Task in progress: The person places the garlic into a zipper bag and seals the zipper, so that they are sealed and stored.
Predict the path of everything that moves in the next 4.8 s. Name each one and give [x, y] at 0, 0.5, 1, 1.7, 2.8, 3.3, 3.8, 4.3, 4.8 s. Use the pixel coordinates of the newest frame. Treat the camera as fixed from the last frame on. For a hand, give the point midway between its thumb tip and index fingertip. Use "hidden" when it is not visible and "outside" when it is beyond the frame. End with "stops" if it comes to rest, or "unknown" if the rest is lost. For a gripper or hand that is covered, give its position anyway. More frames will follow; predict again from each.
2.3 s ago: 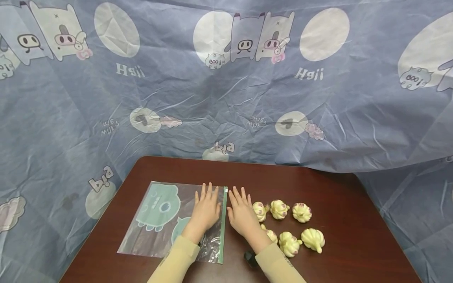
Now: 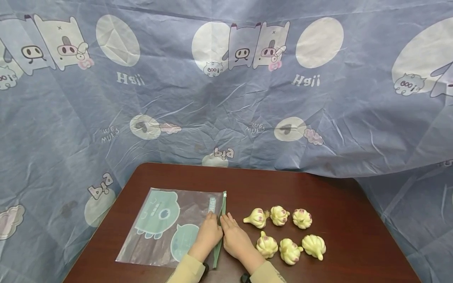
clear zipper bag with green print: [177, 228] [176, 227] [177, 227] [174, 228] [176, 219] [179, 219] [179, 222] [179, 222] [181, 219]
left hand: [222, 221] [219, 220] [202, 211] [200, 209] [199, 209] [201, 212] [207, 211] stops
right hand: [227, 225] [227, 231] [226, 229] [225, 226] [220, 223] [222, 223] [224, 213] [223, 208] [223, 230]

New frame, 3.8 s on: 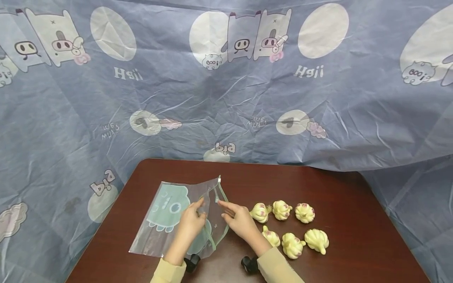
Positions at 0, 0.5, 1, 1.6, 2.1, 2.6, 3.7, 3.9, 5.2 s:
left hand: [208, 207] [209, 206] [209, 205] [212, 206] [213, 204] [204, 196] [212, 203] stops
right hand: [225, 209] [224, 205] [225, 226] [224, 226] [224, 224] [231, 229] [241, 214] [255, 212] [327, 230]

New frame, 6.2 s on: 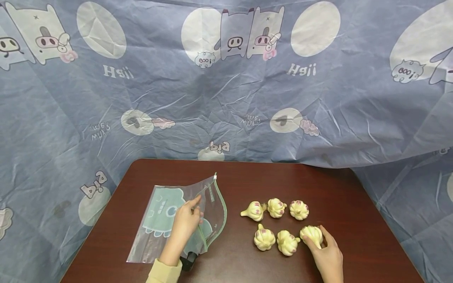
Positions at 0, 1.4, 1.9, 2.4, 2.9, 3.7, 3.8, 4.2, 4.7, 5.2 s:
garlic bulb: [311, 236] [235, 196] [216, 206] [213, 215] [210, 221] [205, 227] stops
right hand: [319, 231] [240, 192] [220, 202] [215, 213] [211, 222] [213, 216] [218, 211] [258, 205] [301, 220] [294, 233]

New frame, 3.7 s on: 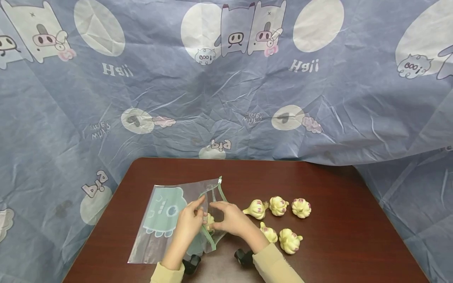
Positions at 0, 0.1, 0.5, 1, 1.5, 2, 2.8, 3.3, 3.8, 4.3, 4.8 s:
garlic bulb: [290, 241] [290, 241] [290, 241] [290, 241] [290, 241] [290, 241] [292, 229] [256, 205] [223, 199] [220, 205] [217, 219]
right hand: [215, 215] [220, 211] [260, 204] [303, 219] [296, 232] [291, 239] [295, 229] [258, 205] [226, 200] [223, 204] [219, 218]

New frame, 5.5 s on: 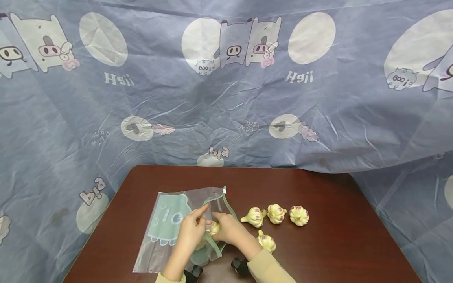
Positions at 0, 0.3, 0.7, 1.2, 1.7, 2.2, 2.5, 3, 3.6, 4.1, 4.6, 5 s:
garlic bulb: [266, 243] [266, 243] [266, 243] [266, 243] [266, 243] [264, 243] [263, 243] [264, 243] [255, 225] [240, 215] [224, 216] [221, 215]
right hand: [216, 226] [222, 220] [242, 211] [275, 215] [275, 230] [265, 239] [264, 240] [265, 241] [255, 223] [239, 215] [223, 217] [221, 214]

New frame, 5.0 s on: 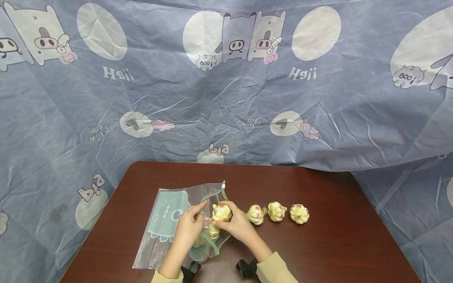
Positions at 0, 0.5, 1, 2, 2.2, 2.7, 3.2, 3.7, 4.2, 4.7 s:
garlic bulb: [222, 213] [222, 216] [220, 222] stops
right hand: [222, 212] [224, 212] [221, 221] [254, 213] [274, 212] [307, 209] [309, 210] [304, 211] [303, 212] [307, 212]

